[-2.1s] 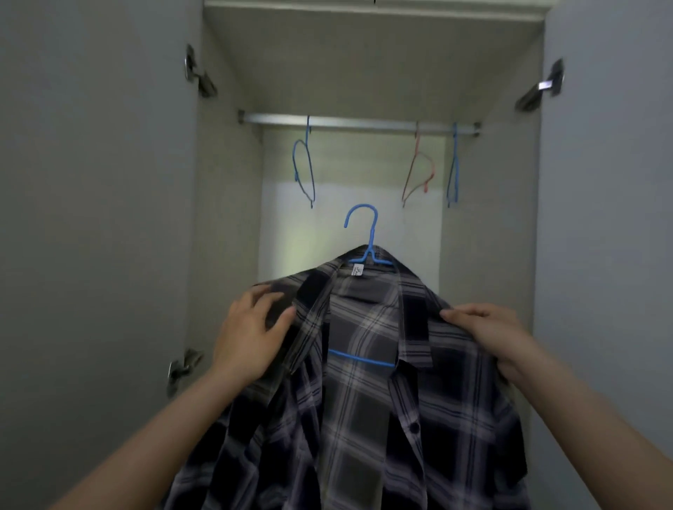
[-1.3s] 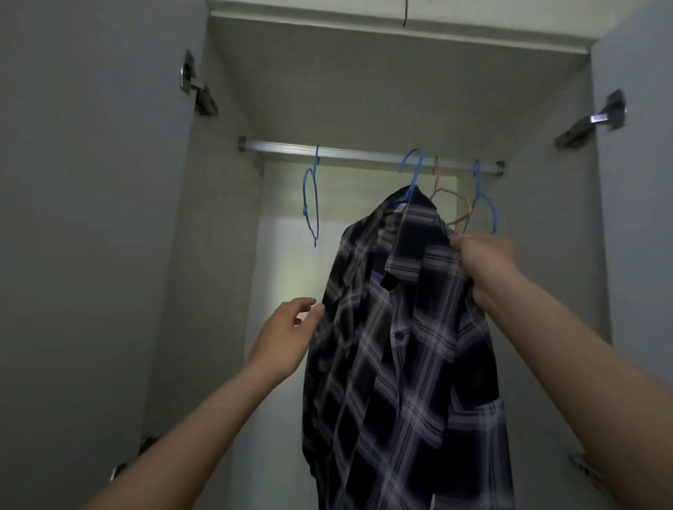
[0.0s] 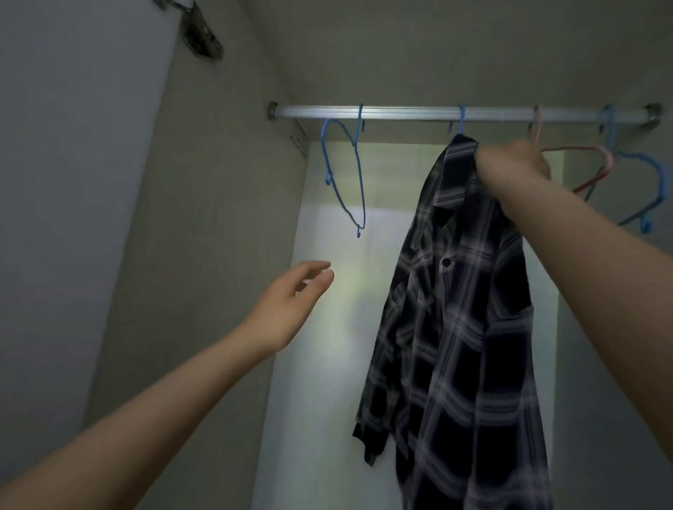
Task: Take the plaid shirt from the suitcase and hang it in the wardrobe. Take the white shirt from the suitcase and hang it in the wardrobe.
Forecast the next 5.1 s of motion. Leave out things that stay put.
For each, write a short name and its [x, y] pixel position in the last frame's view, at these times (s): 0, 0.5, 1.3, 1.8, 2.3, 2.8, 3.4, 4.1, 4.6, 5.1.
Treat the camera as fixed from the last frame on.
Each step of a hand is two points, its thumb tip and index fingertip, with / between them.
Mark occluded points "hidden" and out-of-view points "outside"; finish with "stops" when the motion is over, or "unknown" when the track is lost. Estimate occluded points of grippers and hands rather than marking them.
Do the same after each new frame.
dark plaid shirt: [463, 331] outside [540, 364] stops
blue hanger: [461, 130] [461, 116] hidden hidden hidden hidden hidden hidden hidden hidden
left hand: [331, 268]/[335, 264] [129, 279]/[174, 260] unknown
right hand: [488, 154]/[496, 162] [414, 120]/[395, 129] unknown

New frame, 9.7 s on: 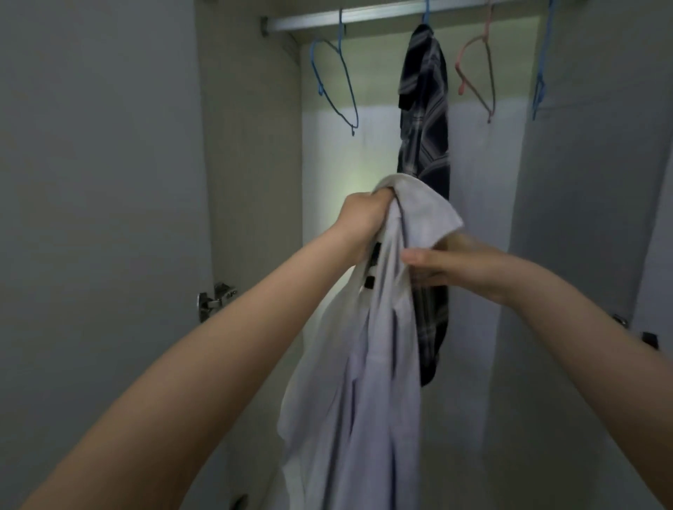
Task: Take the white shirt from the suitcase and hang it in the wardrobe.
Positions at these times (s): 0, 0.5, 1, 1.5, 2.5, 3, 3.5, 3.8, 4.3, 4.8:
white shirt: [368, 352] [382, 345] [426, 385] [429, 373] [385, 351] [431, 362] [409, 347] [416, 320] [461, 264] [470, 212]
left hand: [392, 192]/[400, 208] [378, 234]/[372, 253] [364, 331]/[353, 349] [371, 214]/[379, 211] [361, 273]/[359, 248] [354, 254]/[359, 263] [375, 227]/[370, 244] [389, 174]/[397, 186] [425, 133]/[424, 156] [482, 111]/[484, 128]
right hand: [390, 260]/[386, 242] [434, 196]/[427, 202] [480, 206]/[480, 203] [503, 268]/[520, 272] [411, 212]/[420, 225] [424, 204]/[441, 215] [454, 209]/[495, 231] [459, 226]/[517, 245] [487, 167]/[533, 180] [595, 36]/[598, 45]

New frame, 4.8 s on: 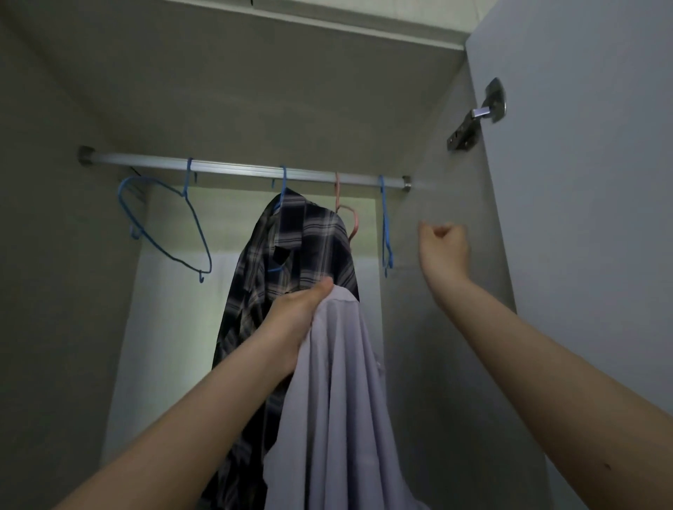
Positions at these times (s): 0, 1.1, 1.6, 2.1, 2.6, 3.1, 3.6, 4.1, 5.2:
white shirt: [336, 410] [282, 454] [209, 500] outside outside hidden hidden hidden hidden
blue hanger: [386, 233] hidden [378, 210] [374, 229] [365, 348] outside hidden hidden hidden
left hand: [336, 278]/[341, 296] [294, 336]/[301, 352] [237, 350]/[250, 369] [240, 350]/[251, 367] [167, 479]/[189, 472] outside unknown

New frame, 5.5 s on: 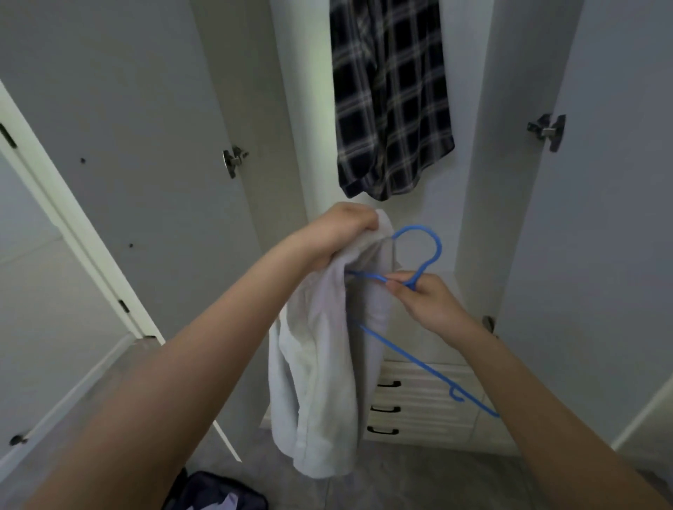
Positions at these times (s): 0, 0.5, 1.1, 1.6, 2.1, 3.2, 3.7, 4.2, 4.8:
white shirt: [321, 352] [341, 321] [314, 314] [308, 315] [320, 312] [337, 331] [343, 295] [334, 300] [368, 296]
blue hanger: [405, 315] [418, 253] [409, 203] [382, 181] [349, 166] [364, 228] [319, 166] [337, 182] [360, 174]
left hand: [371, 227]/[363, 227] [350, 199]/[353, 178] [301, 160]/[304, 156] [282, 152]/[284, 159] [236, 161]/[253, 154] [290, 227]/[289, 225] [244, 185]/[255, 191] [236, 169]/[247, 160] [281, 174]/[284, 170]
right hand: [391, 282]/[377, 275] [413, 208]/[398, 208] [463, 242]/[449, 231] [386, 260]/[381, 273] [416, 253]/[429, 244] [387, 166]/[386, 168] [404, 167]/[410, 140] [406, 183]/[411, 204] [429, 177]/[436, 199]

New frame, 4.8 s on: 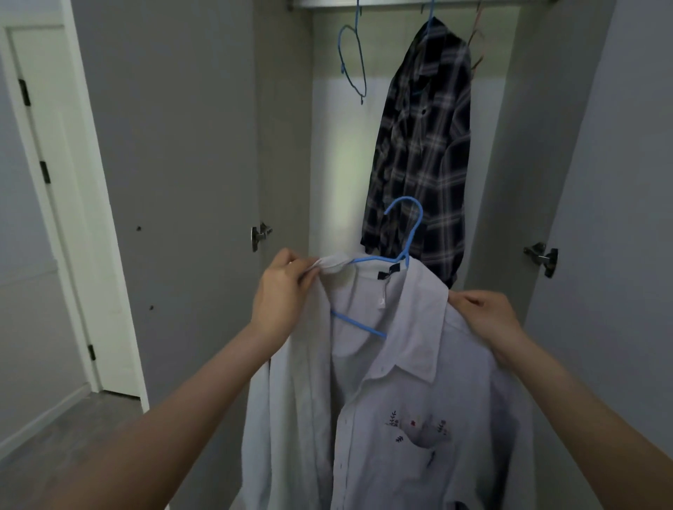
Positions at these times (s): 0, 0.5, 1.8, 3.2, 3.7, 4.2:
white shirt: [379, 400] [393, 379] [406, 366] [415, 332] [509, 318] [534, 263]
blue hanger: [384, 279] [407, 254] [419, 239] [436, 196] [543, 164] [543, 111]
left hand: [313, 268]/[315, 263] [313, 269]/[306, 286] [359, 240]/[353, 255] [370, 217]/[357, 193] [438, 215]/[438, 203] [455, 177]/[457, 164]
right hand: [444, 291]/[450, 313] [465, 277]/[459, 272] [450, 258]/[462, 261] [556, 225]/[548, 234] outside [636, 128]/[629, 154]

